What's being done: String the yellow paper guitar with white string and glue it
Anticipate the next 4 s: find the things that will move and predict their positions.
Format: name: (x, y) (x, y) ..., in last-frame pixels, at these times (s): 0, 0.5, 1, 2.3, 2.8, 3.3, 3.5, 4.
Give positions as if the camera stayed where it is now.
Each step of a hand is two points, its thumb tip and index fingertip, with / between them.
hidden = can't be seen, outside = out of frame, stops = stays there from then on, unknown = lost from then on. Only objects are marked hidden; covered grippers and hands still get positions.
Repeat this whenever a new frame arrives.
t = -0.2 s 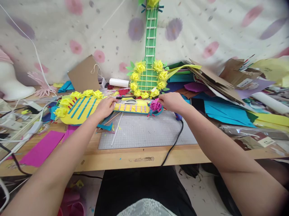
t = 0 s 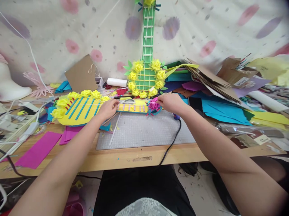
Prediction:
white string: (138, 102) (146, 103) (145, 105) (142, 108) stops
left hand: (117, 105)/(119, 104) (136, 103)/(135, 106) (140, 107)/(138, 110) (140, 107)/(138, 109) (140, 107)/(138, 109) (141, 108)/(139, 110) stops
right hand: (159, 101)/(161, 104) (159, 101)/(160, 104) (152, 106)/(154, 108) (146, 114)/(146, 112) (140, 111)/(140, 101) (144, 110)/(144, 109) stops

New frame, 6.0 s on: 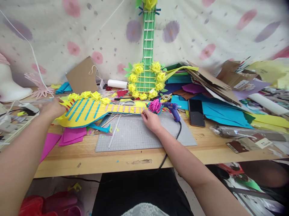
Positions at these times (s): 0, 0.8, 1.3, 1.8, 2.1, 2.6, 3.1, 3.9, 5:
yellow paper guitar: (93, 110) (100, 112) (100, 111) (104, 104) (118, 105) (122, 108) stops
white string: (106, 110) (113, 113) (134, 113) (131, 109) (142, 109) (144, 98) (135, 105) (137, 97) (129, 99)
left hand: (67, 108)/(63, 103) (85, 106)/(72, 103) (130, 115)/(130, 105) (134, 102)/(130, 95) (147, 101)/(143, 96) (129, 92)/(130, 91) (104, 107)/(106, 106) (102, 111)/(103, 111) (93, 111)/(92, 107)
right hand: (143, 114)/(142, 115) (144, 112)/(143, 114) (145, 113)/(144, 114) (146, 110)/(146, 112) (150, 109)/(149, 110) (161, 103)/(161, 105) (173, 98)/(174, 101) (169, 81)/(169, 83) (162, 85)/(161, 85)

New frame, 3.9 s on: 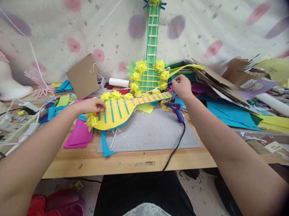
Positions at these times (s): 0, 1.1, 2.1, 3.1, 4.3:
white string: (139, 96) (131, 98) (136, 99) (132, 100) (130, 102)
left hand: (103, 110)/(104, 111) (94, 111)/(93, 106) (104, 105)/(104, 105) (102, 110)/(101, 111) (96, 108)/(97, 107)
right hand: (173, 80)/(174, 82) (166, 83)/(164, 84) (170, 89)/(168, 89) (162, 91)/(160, 91) (164, 93)/(163, 92)

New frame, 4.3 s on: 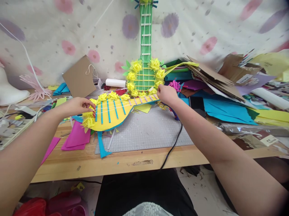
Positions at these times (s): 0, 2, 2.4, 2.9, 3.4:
left hand: (92, 110)/(94, 109) (94, 112)/(86, 102) (94, 110)/(89, 102) (95, 113)/(86, 105) unknown

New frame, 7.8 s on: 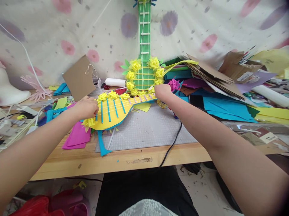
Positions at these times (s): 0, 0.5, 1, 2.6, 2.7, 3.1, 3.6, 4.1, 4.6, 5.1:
white string: (126, 101) (127, 101) (128, 99) (127, 101) (127, 101) (138, 97) (142, 96) stops
left hand: (93, 115)/(94, 116) (94, 115)/(94, 115) (98, 108)/(99, 105) unknown

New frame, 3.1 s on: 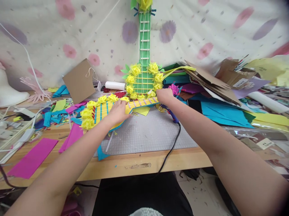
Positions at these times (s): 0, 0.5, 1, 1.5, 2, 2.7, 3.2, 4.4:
yellow paper guitar: (117, 111) (118, 110) (119, 110) (118, 110) (118, 110) (118, 109) (104, 110) (97, 118)
white string: (138, 100) (142, 100) (143, 100) (143, 101) (142, 101) (145, 99) (135, 98) (130, 109)
left hand: (130, 114)/(126, 104) (134, 113)/(132, 98) (133, 109)/(135, 97) (135, 110)/(133, 100) (134, 110)/(128, 99) (138, 108)/(137, 98) (127, 108)/(125, 98) (119, 118)/(121, 107)
right hand: (160, 96)/(159, 96) (159, 97)/(157, 96) (159, 97)/(157, 97) (159, 97)/(157, 97) (159, 97)/(157, 96) (158, 96)/(156, 96) (150, 91)/(150, 91) (146, 109)/(146, 109)

